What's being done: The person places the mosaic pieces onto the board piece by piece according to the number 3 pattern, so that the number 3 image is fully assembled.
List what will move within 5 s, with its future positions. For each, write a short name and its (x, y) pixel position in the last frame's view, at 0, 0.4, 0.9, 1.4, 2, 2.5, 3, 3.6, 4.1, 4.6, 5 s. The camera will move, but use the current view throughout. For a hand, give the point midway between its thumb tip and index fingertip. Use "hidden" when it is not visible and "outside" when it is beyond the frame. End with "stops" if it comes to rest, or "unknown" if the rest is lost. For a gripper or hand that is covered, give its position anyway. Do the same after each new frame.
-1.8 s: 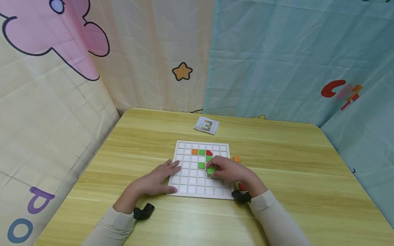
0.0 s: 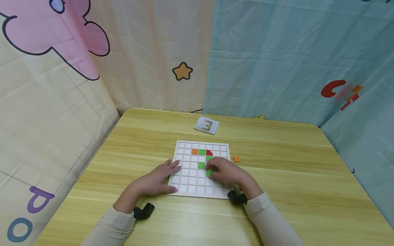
right hand: (206, 175) (210, 174) (223, 174) (237, 178) (240, 184) stops

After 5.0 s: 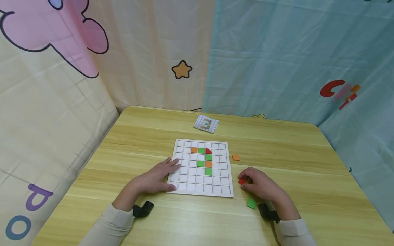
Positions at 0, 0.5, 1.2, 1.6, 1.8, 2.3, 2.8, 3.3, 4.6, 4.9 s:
red quarter-circle tile: (242, 182) (242, 182) (242, 181) (239, 177) (237, 175) (223, 171) (213, 174) (209, 176) stops
right hand: (239, 184) (241, 185) (239, 185) (236, 181) (234, 179) (219, 175) (210, 178) (205, 180) stops

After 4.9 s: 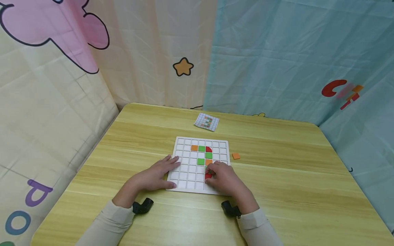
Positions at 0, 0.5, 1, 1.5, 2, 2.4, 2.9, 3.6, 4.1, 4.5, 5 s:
green square tile: (251, 202) (251, 202) (251, 202) (251, 202) (251, 202) (251, 202) (252, 203) (251, 201) (251, 195) stops
right hand: (205, 180) (205, 180) (205, 179) (211, 174) (225, 173) (239, 182) (247, 195) stops

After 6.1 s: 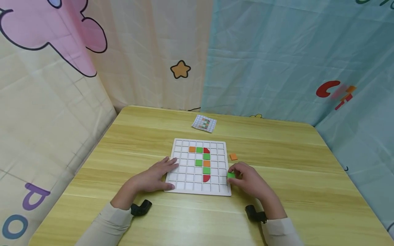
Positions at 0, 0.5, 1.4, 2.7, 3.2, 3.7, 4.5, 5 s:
green square tile: (231, 176) (219, 171) (201, 172) (199, 176) stops
right hand: (227, 179) (213, 174) (196, 176) (194, 180) (202, 169) (227, 157) (232, 156) (232, 158)

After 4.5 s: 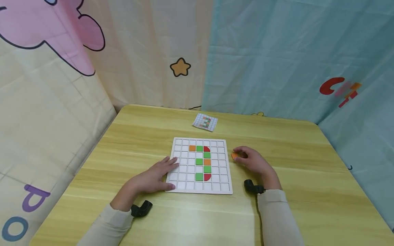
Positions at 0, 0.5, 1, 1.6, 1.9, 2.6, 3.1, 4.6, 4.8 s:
orange square tile: (235, 156) (235, 157) (235, 158) (235, 158) (235, 156) (224, 156) (208, 159) (192, 177) (192, 177)
right hand: (233, 156) (234, 157) (234, 158) (233, 159) (233, 158) (221, 157) (205, 161) (188, 180) (188, 180)

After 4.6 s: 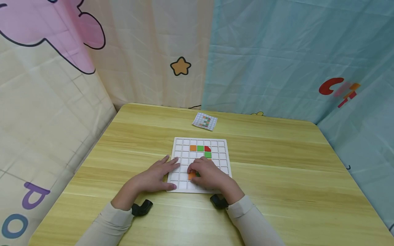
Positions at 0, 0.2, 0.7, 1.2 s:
right hand: (188, 178) (188, 178) (190, 173) (234, 150)

